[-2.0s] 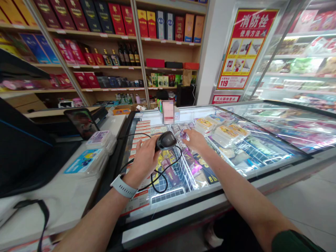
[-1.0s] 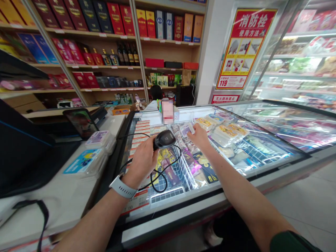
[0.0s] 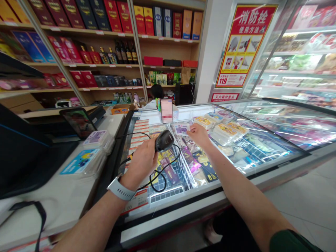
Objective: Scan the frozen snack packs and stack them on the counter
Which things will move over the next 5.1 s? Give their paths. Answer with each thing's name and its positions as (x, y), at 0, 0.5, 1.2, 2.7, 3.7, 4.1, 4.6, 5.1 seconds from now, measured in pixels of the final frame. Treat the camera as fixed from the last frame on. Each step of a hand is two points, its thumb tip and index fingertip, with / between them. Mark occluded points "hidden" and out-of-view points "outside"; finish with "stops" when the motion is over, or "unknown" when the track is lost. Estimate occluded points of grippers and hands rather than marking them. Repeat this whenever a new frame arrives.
clear pack with purple label: (182, 130) (181, 132) (178, 127) (179, 127) (214, 144) (212, 143) (210, 140) (210, 140)
right hand: (188, 132)/(188, 131) (188, 135)/(186, 131) (182, 131)/(185, 130) (184, 132)/(185, 130) (217, 147)/(216, 145) (211, 148)/(216, 145) (211, 144)/(208, 141) (210, 143)/(208, 141)

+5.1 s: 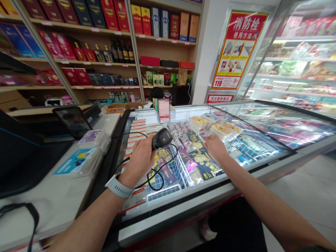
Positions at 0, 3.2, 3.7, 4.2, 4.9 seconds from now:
clear pack with blue label: (74, 162) (74, 162) (74, 162) (71, 163) (78, 168)
right hand: (206, 143)/(204, 140) (84, 188)/(81, 191) (52, 172)/(72, 153) (54, 172)/(80, 151) (74, 165)/(82, 147)

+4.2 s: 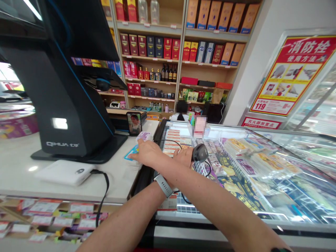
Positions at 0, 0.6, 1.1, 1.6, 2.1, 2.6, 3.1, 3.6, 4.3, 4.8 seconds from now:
clear pack with blue label: (132, 153) (136, 158) (146, 158) (174, 147) (203, 142) (216, 144) (217, 153) (215, 158) (215, 159) (218, 153)
right hand: (125, 156)/(138, 145) (136, 155)/(141, 143) (151, 152)/(152, 147) (182, 149)/(186, 144) (209, 146)/(215, 142) (221, 148)/(228, 146) (223, 155)/(226, 151) (223, 159)/(218, 153) (222, 159)/(221, 156) (223, 154)/(223, 151)

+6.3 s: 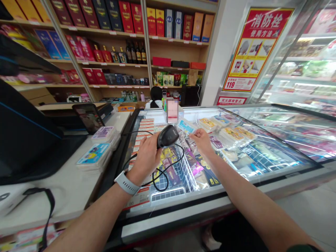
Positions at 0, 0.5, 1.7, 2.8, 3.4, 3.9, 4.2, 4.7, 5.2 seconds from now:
clear pack with blue label: (186, 127) (186, 127) (186, 128) (217, 140) (215, 142) stops
right hand: (188, 134)/(195, 134) (187, 135)/(193, 135) (187, 135)/(193, 134) (225, 143)/(223, 142) (226, 148)/(223, 147) (225, 148)/(223, 145) (224, 146)/(221, 144) (212, 141)/(211, 138) (193, 134)/(192, 131)

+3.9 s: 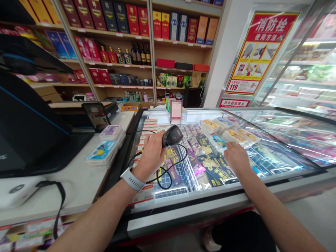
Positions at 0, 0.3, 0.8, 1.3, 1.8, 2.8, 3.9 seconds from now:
clear pack with blue label: (101, 150) (101, 150) (101, 150) (101, 150) (101, 150) (101, 150) (92, 159)
right hand: (228, 149)/(225, 147) (226, 148)/(224, 145) (215, 142)/(214, 140) (197, 134)/(196, 132) (187, 131)/(186, 128) (110, 155)/(116, 143) (100, 159)/(100, 158)

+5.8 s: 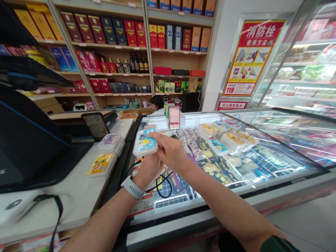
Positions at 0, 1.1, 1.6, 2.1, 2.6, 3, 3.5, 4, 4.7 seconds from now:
black corded barcode scanner: (174, 139) (171, 146) (170, 143) stops
clear pack with blue label: (145, 141) (191, 126) (195, 128) (193, 134) (195, 134) (195, 134) (193, 134) (193, 130) (189, 134)
right hand: (160, 146)/(148, 135) (195, 130)/(194, 120) (196, 135)/(197, 126) (196, 137)/(196, 133) (198, 134)/(196, 131) (199, 133)/(198, 126) (197, 134)/(197, 132) (194, 137)/(197, 136) (190, 141)/(195, 140)

